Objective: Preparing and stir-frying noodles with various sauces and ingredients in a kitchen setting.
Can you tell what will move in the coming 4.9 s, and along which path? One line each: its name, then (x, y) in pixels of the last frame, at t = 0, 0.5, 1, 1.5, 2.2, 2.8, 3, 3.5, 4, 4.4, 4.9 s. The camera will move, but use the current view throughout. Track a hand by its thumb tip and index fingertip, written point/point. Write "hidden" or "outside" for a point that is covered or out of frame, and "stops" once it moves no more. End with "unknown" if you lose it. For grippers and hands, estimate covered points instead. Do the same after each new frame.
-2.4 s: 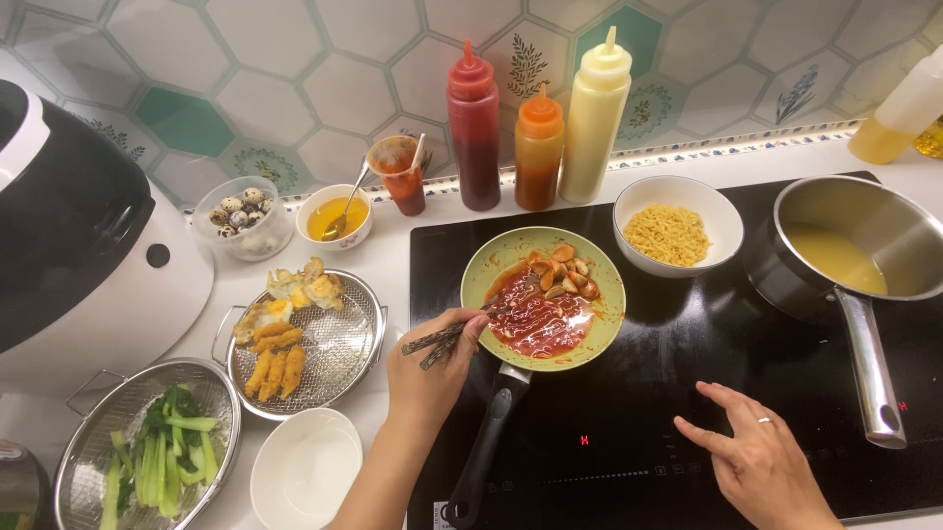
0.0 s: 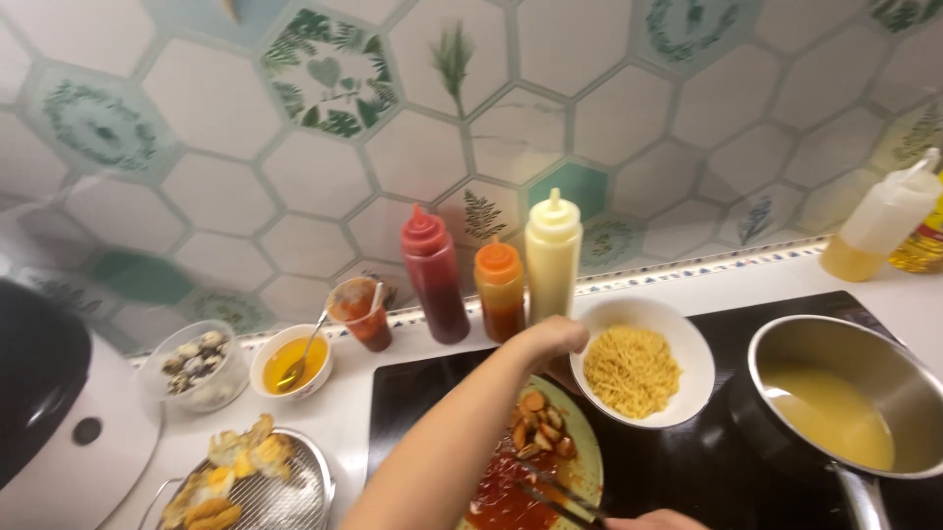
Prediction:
dark chopsticks: hidden (714, 424) (623, 470) (586, 469) (570, 510) (666, 479) (598, 472) (537, 455) (590, 437) (573, 422) (521, 467)
white bowl with dark rim: (642, 362) (476, 398) (484, 390) (473, 348) (638, 327) (630, 301) stops
green frying pan: (538, 459) (538, 459) (538, 459) (538, 459) (538, 459) (538, 459) (538, 459) (498, 432) (499, 448) (498, 439) (488, 439)
instant noodles: (631, 370) (462, 403) (518, 462) (507, 460) (464, 439) (531, 479) (498, 461) (466, 457) (473, 472) (470, 469) (452, 471)
left hand: (576, 348)/(583, 344) (428, 385)/(446, 389) (478, 459)/(443, 363) (453, 361)/(415, 345) (606, 348)/(613, 344) (587, 328)/(571, 329) (464, 407)/(454, 389) outside outside outside outside

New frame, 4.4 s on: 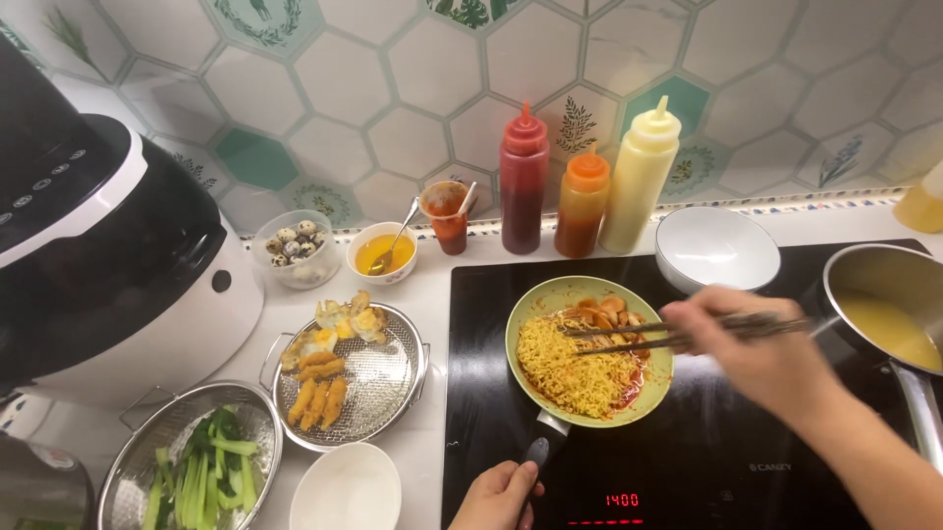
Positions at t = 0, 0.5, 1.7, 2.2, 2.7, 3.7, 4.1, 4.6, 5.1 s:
dark chopsticks: (681, 333) (630, 363) (675, 349) (660, 330) (625, 346) (686, 373) (654, 357) (742, 325) (626, 347)
instant noodles: (575, 364) (563, 360) (562, 360) (573, 359) (560, 358) (563, 355) (562, 352) (561, 341) (563, 357)
right hand: (675, 317)/(667, 318) (620, 365)/(616, 357) (665, 341)/(656, 340) (653, 330)/(646, 324) (632, 339)/(624, 339) (684, 346)/(672, 363) (701, 319)/(647, 348) (833, 278)/(751, 314) (618, 335)/(606, 342)

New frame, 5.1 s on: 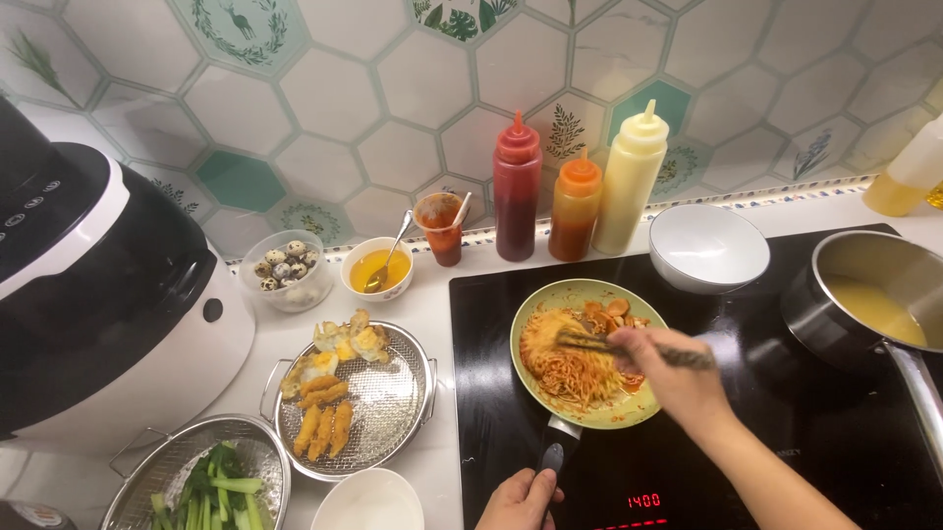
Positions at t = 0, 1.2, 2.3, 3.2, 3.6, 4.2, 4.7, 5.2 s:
dark chopsticks: (634, 349) (706, 311) (625, 363) (689, 332) (742, 310) (732, 334) (646, 321) (632, 316)
instant noodles: (572, 364) (558, 339) (567, 359) (552, 342) (567, 356) (570, 368) stops
right hand: (625, 338)/(613, 345) (783, 283)/(714, 305) (629, 355)/(621, 355) (741, 303)/(679, 325) (741, 276)/(722, 297) (723, 306)/(719, 328) (640, 325)/(631, 317) (632, 311)/(624, 302)

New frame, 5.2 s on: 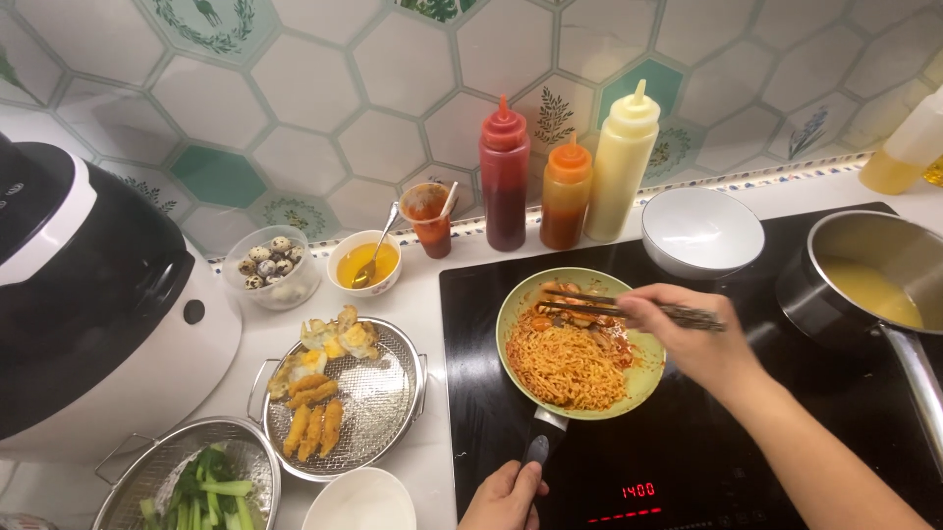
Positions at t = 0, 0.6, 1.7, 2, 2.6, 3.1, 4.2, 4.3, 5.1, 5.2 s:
dark chopsticks: (631, 309) (676, 305) (673, 314) (659, 318) (623, 312) (663, 315) (648, 337) (641, 336) (655, 365) (660, 359)
right hand: (630, 305)/(622, 296) (664, 297)/(651, 289) (664, 304)/(656, 304) (662, 311)/(648, 307) (614, 311)/(605, 306) (664, 304)/(657, 309) (641, 335)/(640, 334) (631, 338)/(631, 340) (676, 332)/(640, 352) (709, 321)/(657, 349)

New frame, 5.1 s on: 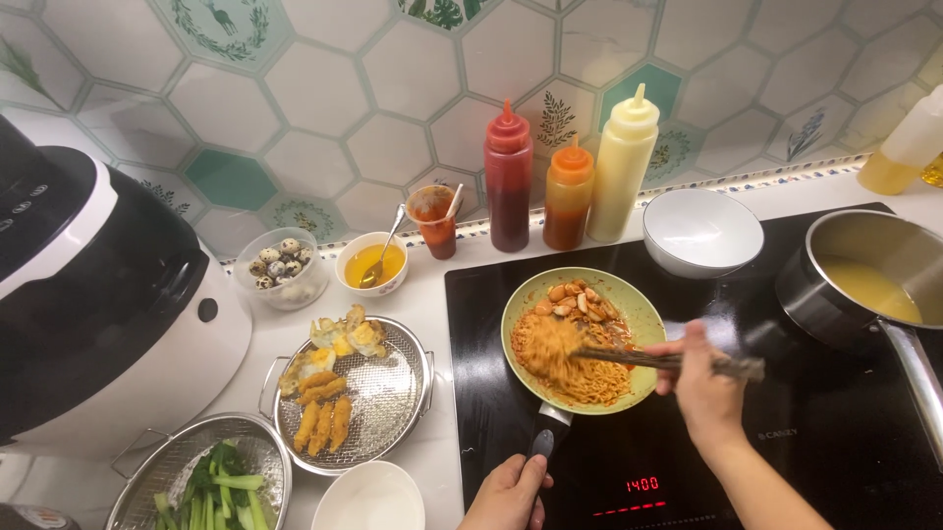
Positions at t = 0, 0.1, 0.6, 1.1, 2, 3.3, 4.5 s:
dark chopsticks: (663, 361) (668, 355) (770, 313) (663, 340) (739, 289) (657, 359) (643, 343)
instant noodles: (567, 361) (565, 363) (575, 356) (560, 360) (565, 323) (573, 352) (579, 356)
right hand: (683, 327)/(648, 348) (717, 317)/(665, 345) (795, 256)/(760, 301) (654, 340)/(641, 332) (824, 250)/(767, 272) (660, 344)/(639, 344) (641, 339)/(630, 341)

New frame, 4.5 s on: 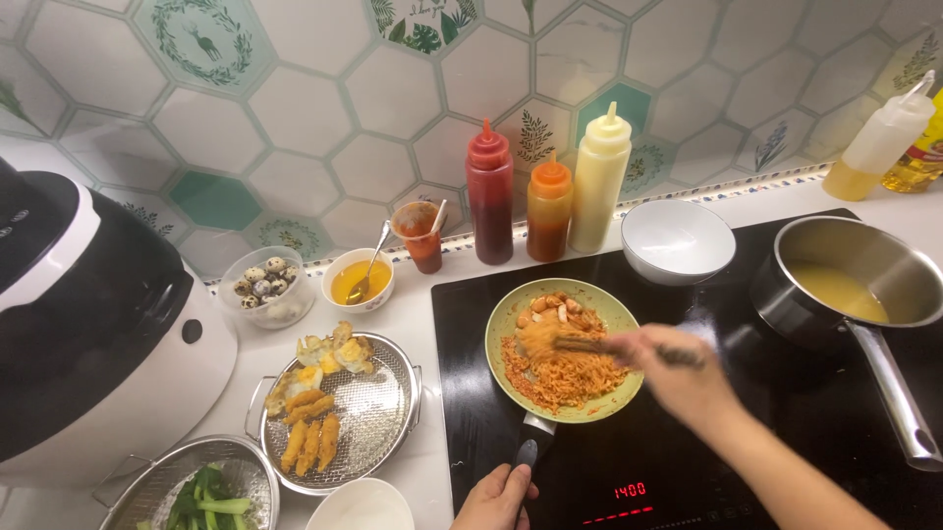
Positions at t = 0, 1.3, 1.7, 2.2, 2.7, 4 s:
dark chopsticks: (623, 349) (648, 368) (730, 261) (661, 344) (625, 378) (685, 342)
instant noodles: (561, 364) (561, 367) (565, 340) (571, 364) (557, 368) (587, 368)
right hand: (622, 346)/(611, 347) (674, 332)/(635, 357) (808, 223)/(748, 251) (649, 331)/(633, 336) (610, 384)/(605, 378) (669, 333)/(658, 333)

